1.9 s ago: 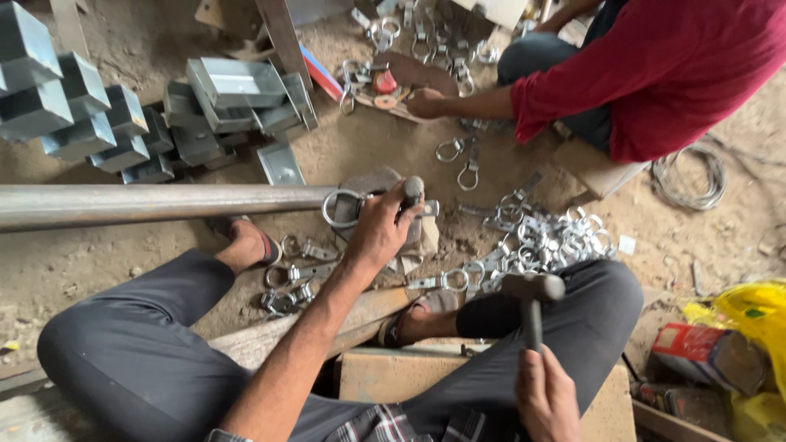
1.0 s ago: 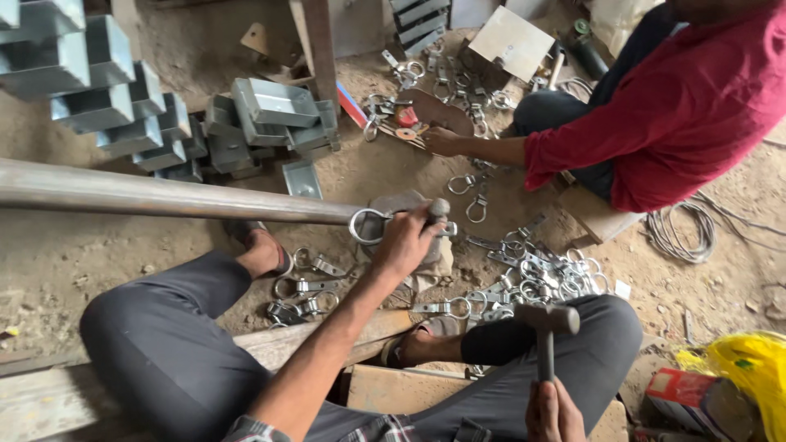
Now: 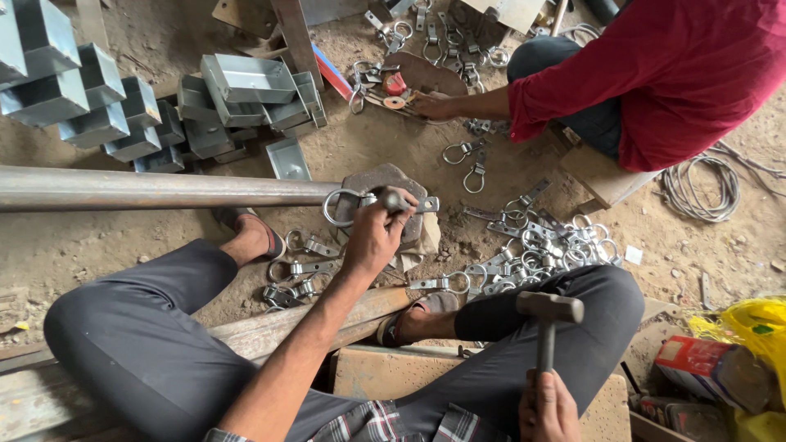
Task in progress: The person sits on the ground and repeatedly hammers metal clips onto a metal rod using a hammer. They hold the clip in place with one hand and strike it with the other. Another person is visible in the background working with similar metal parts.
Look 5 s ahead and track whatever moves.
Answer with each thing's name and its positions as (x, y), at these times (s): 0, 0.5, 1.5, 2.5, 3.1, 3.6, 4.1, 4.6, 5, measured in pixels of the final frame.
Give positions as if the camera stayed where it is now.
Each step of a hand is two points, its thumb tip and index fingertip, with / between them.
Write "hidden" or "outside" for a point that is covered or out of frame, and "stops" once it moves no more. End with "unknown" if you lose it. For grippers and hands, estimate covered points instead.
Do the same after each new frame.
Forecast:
small sledge hammer: (547, 331) (680, 277) (501, 336) (529, 337) (525, 341) (526, 342) (525, 342) (514, 332) (575, 228)
steel punch: (393, 204) (412, 202) (399, 208) (365, 179) (389, 190) (389, 190) (392, 192) (404, 190) (411, 200)
left hand: (411, 208)/(412, 205) (417, 207)/(415, 192) (413, 212)/(414, 201) (385, 180)/(393, 183) (400, 193)/(405, 192) (404, 195)/(406, 191) (407, 195)/(410, 192) (417, 196)/(416, 193) (419, 203)/(417, 196)
right hand: (548, 374)/(527, 382) (560, 315)/(544, 303) (510, 388)/(501, 376) (533, 393)/(544, 384) (540, 380)/(523, 391) (543, 384)/(526, 397) (542, 381)/(525, 400) (522, 379)/(512, 376) (553, 293)/(532, 303)

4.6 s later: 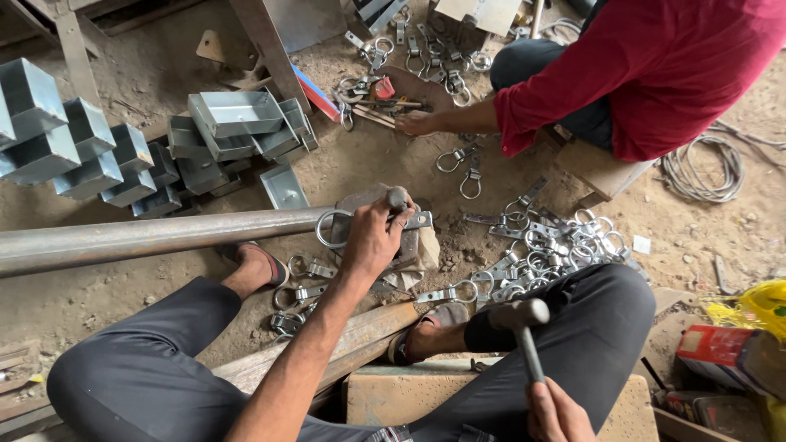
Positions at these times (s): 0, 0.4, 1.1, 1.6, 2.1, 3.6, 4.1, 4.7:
small sledge hammer: (526, 338) (568, 232) (564, 341) (562, 346) (559, 347) (588, 340) (574, 337) (565, 340)
steel punch: (397, 204) (405, 212) (376, 201) (379, 207) (382, 206) (367, 216) (377, 210) (385, 225)
left hand: (410, 208)/(410, 206) (413, 215)/(411, 208) (391, 205)/(393, 205) (395, 211)/(398, 208) (398, 209)/(399, 208) (383, 218)/(388, 213) (395, 213)/(399, 209) (405, 225)/(406, 220)
right hand: (538, 387)/(528, 383) (552, 302)/(532, 313) (565, 399)/(563, 385) (560, 393)/(556, 405) (571, 390)/(550, 413) (601, 383)/(570, 394) (590, 379)/(560, 400) (572, 384)/(558, 384)

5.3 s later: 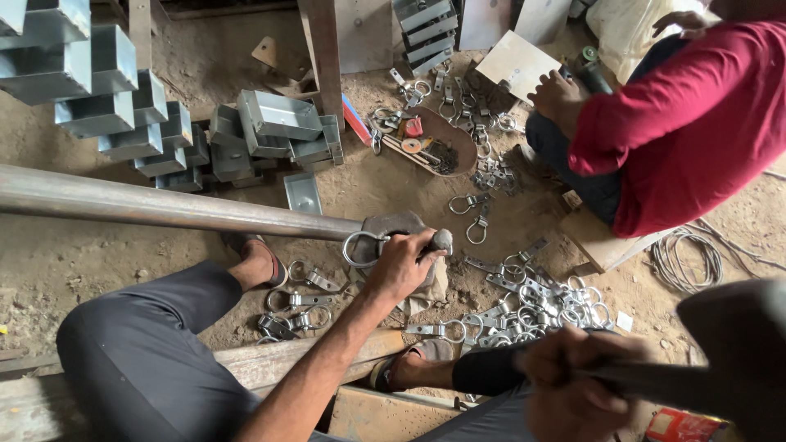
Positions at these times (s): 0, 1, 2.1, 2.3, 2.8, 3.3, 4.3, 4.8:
small sledge hammer: (700, 374) (541, 386) (543, 383) (543, 380) (663, 270) (551, 288) (579, 378) (496, 339)
steel punch: (435, 244) (422, 224) (424, 215) (428, 221) (434, 233) (423, 228) (393, 436) (393, 436)
left hand: (442, 252)/(438, 240) (434, 222)/(432, 219) (430, 225)/(423, 225) (434, 230)/(428, 225) (438, 240)/(434, 236) (432, 233)/(429, 232) (388, 361)/(394, 375) (359, 269)/(360, 257)
right hand: (512, 328)/(504, 332) (557, 425)/(526, 441) (556, 429)/outside (552, 432)/(536, 433) (608, 329)/(577, 337) (554, 349)/(541, 362) (587, 420)/(566, 431) (505, 388)/(495, 402)

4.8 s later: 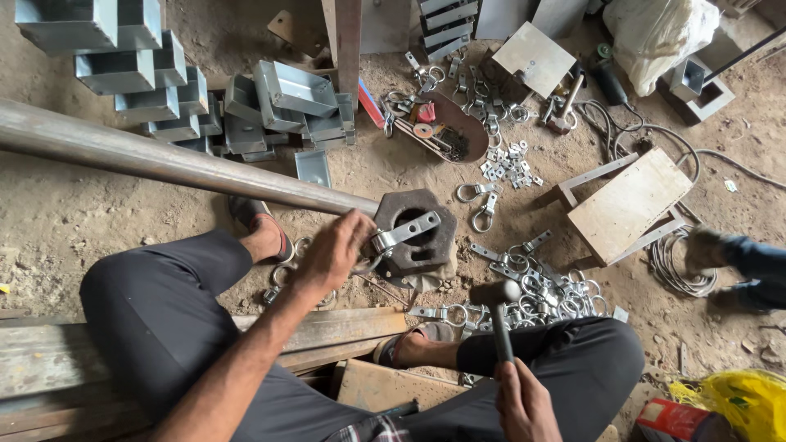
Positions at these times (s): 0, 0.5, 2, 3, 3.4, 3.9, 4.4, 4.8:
small sledge hammer: (500, 318) (474, 322) (478, 319) (450, 216) (585, 197) (497, 239) (539, 221) (451, 226)
metal strap clip with ring: (393, 236) (393, 233) (417, 204) (403, 233) (403, 230) (401, 222) (410, 232) (408, 232)
left hand: (370, 240)/(371, 228) (390, 291)/(386, 229) (385, 201)/(407, 196) (378, 230)/(381, 237) (377, 230)/(384, 246) (385, 235)/(390, 247) (394, 263)/(392, 263) (391, 262)/(390, 265)
right hand: (506, 365)/(494, 379) (483, 358)/(468, 377) (483, 357)/(469, 376) (463, 257)/(451, 277) (515, 240)/(494, 259) (506, 281)/(486, 301) (536, 283)/(521, 289) (463, 265)/(461, 270)

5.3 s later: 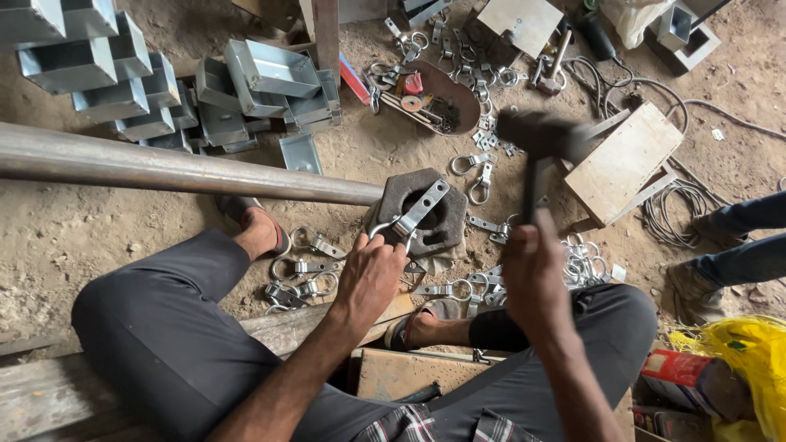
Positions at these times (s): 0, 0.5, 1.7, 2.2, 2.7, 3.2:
small sledge hammer: (536, 169) (525, 162) (557, 308) stops
steel punch: (420, 395) (420, 395) (420, 395) (420, 395) (407, 379) (452, 184)
left hand: (389, 256)/(393, 250) (389, 260)/(394, 251) (384, 197)/(379, 192) (415, 377)/(396, 364) (406, 390)/(395, 386) (453, 202)/(445, 185)
right hand: (517, 231)/(507, 236) (525, 234)/(510, 242) (578, 337)/(551, 358) (581, 333)/(551, 356) stops

